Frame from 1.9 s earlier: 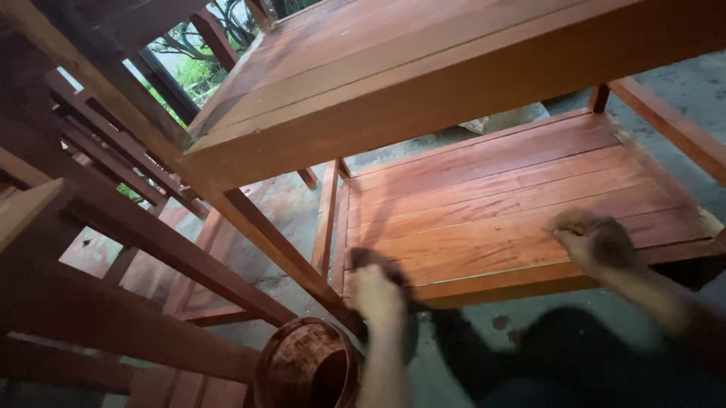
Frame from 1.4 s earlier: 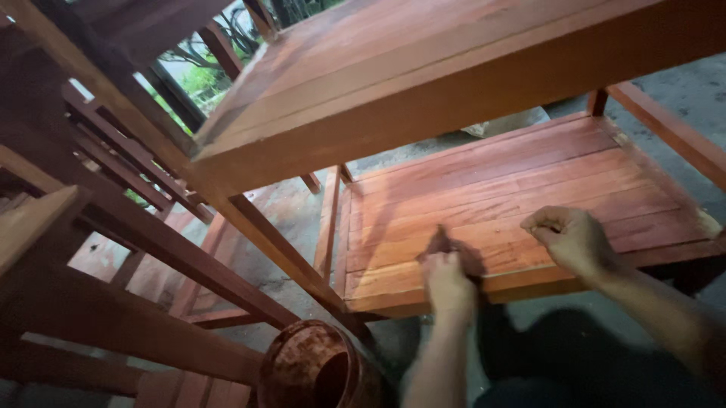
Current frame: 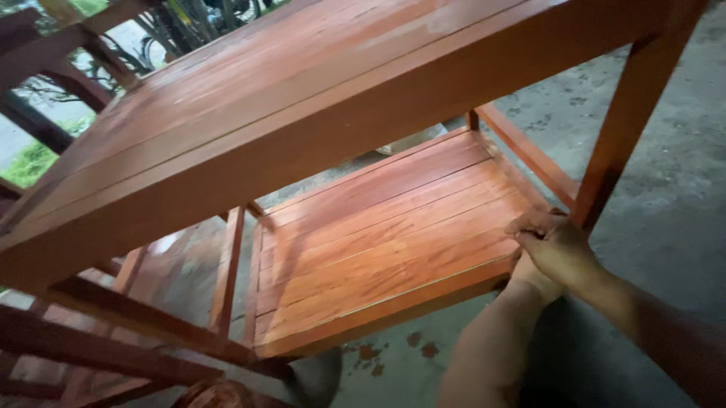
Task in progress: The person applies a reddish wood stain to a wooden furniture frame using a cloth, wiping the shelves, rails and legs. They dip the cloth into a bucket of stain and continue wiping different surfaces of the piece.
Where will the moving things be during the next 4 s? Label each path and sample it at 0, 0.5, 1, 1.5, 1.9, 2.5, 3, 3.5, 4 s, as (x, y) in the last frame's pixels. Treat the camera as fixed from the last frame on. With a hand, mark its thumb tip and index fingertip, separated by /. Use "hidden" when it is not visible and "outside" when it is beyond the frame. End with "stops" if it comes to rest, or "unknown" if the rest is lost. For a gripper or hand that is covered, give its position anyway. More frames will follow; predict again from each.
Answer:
stained brown cloth: (538, 223) (479, 275) (309, 313) (355, 332) (316, 326) (268, 325) (230, 354) (215, 366) (267, 385)
small bucket of reddish stain: (221, 397) (221, 397) (221, 397) (221, 397) (221, 397) (221, 397) outside (295, 401) (429, 355)
left hand: (567, 264)/(567, 247) (486, 294)/(490, 279) (323, 332)/(322, 320) (333, 331)/(342, 323) (305, 321)/(311, 305) (238, 318)/(238, 308) (214, 348)/(228, 336) (198, 356)/(215, 358) (256, 375)/(258, 370)
right hand: (517, 235)/(514, 231) (471, 241)/(467, 237) (380, 265)/(381, 261) (366, 267)/(367, 263) (326, 291)/(323, 291) (281, 285)/(280, 281) (274, 341)/(261, 331) (318, 340)/(303, 324) (414, 314)/(395, 297)

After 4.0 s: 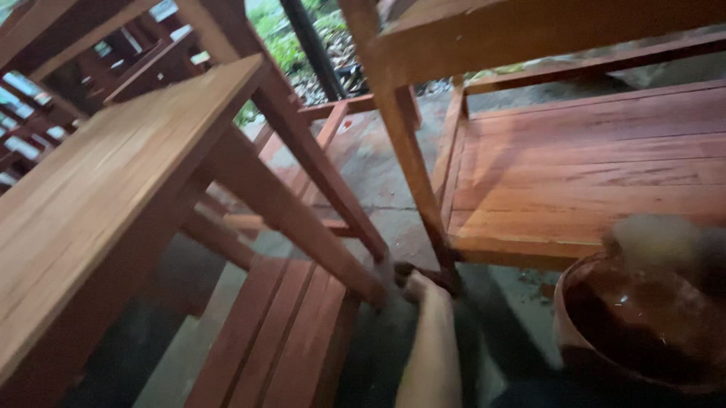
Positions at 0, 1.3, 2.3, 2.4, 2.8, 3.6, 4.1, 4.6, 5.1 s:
stained brown cloth: (417, 275) (401, 122) (438, 182) (427, 144) (362, 99) outside outside outside outside
small bucket of reddish stain: (641, 326) (655, 290) (656, 236) (654, 229) (675, 224) outside outside outside outside
left hand: (411, 263)/(412, 260) (425, 156)/(414, 119) (447, 209)/(448, 193) (432, 182)/(436, 156) (375, 119)/(359, 88) outside outside unknown
right hand: (614, 280)/(588, 254) (667, 220)/(672, 227) (669, 164)/(676, 171) (665, 161)/(670, 167) (683, 154)/(695, 165) outside outside outside outside

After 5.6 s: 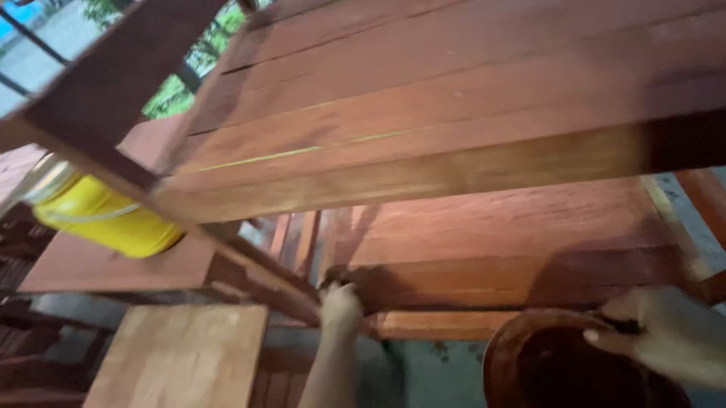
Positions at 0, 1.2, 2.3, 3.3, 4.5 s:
stained brown cloth: (349, 281) (332, 286) (262, 267) (284, 251) (288, 213)
small bucket of reddish stain: (573, 365) hidden (575, 388) (621, 376) (613, 334)
left hand: (355, 302)/(355, 289) (509, 334)/(468, 257) (392, 284)/(375, 236) (424, 289)/(405, 237) (404, 279)/(403, 209)

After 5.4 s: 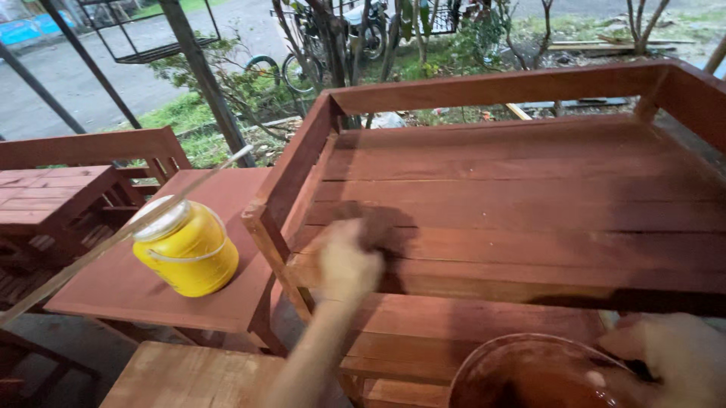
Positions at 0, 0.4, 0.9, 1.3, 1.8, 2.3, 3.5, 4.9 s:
stained brown cloth: (369, 232) (529, 236) (328, 234) (365, 218) (613, 234) (656, 218) outside (599, 102)
small bucket of reddish stain: (542, 376) (567, 357) (567, 361) (591, 380) outside outside outside (621, 159)
left hand: (373, 251)/(367, 225) (555, 273)/(553, 239) (333, 240)/(336, 225) (372, 227)/(369, 212) (647, 271)/(630, 243) (698, 234)/(686, 225) outside (614, 96)/(606, 83)
right hand: (596, 381)/(605, 380) (592, 352)/(590, 350) (624, 364)/(627, 366) (654, 393)/(671, 399) outside outside outside (626, 134)/(607, 136)

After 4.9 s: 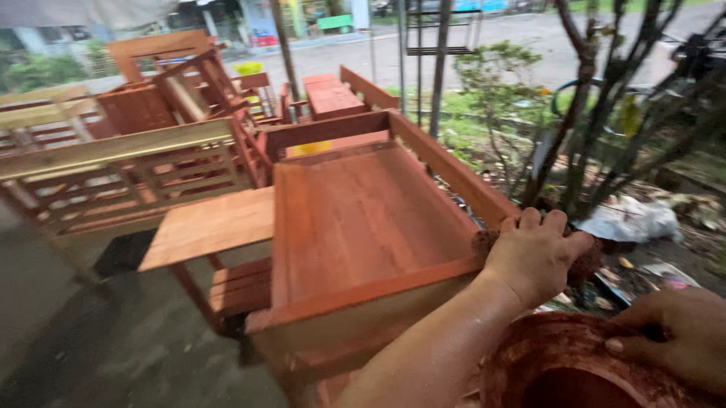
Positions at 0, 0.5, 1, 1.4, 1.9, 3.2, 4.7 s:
stained brown cloth: (539, 252) (446, 272) (396, 310) (435, 401) outside outside outside
small bucket of reddish stain: (584, 368) (530, 393) outside outside outside outside outside
left hand: (559, 260)/(581, 247) (445, 286)/(450, 255) (389, 337)/(384, 287) (446, 378)/(426, 347) outside/(516, 404) (541, 402)/(529, 370) outside/(516, 380)
right hand: (616, 350)/(613, 340) (541, 353)/(549, 350) (530, 360)/(510, 339) (569, 380)/(569, 374) outside outside outside

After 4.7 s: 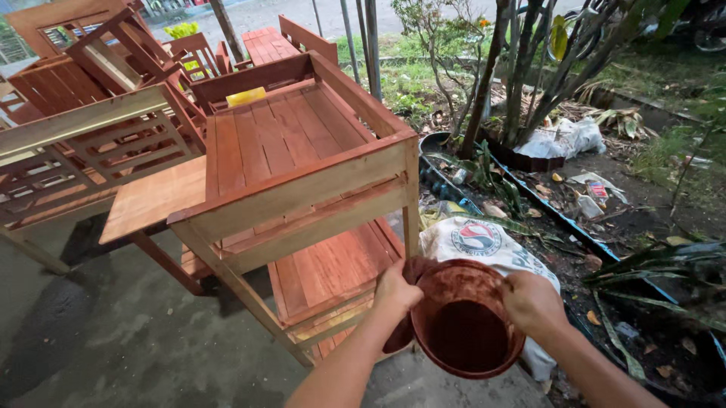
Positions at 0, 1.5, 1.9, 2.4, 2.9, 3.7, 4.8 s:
stained brown cloth: (406, 297) (464, 225) (441, 257) (449, 282) (438, 296) (461, 297) (444, 277)
small bucket of reddish stain: (466, 318) (503, 288) (502, 291) (511, 305) (509, 305) (509, 308) (476, 282)
left hand: (427, 282)/(422, 260) (464, 242)/(454, 204) (460, 261)/(435, 235) (455, 273)/(448, 253) (457, 290)/(430, 248) (495, 325)/(495, 300) (442, 240)/(450, 237)
right hand: (502, 285)/(508, 290) (536, 237)/(533, 228) (531, 244)/(539, 242) (547, 272)/(551, 268) (538, 263)/(550, 262) (525, 264)/(536, 266) (497, 241)/(506, 239)

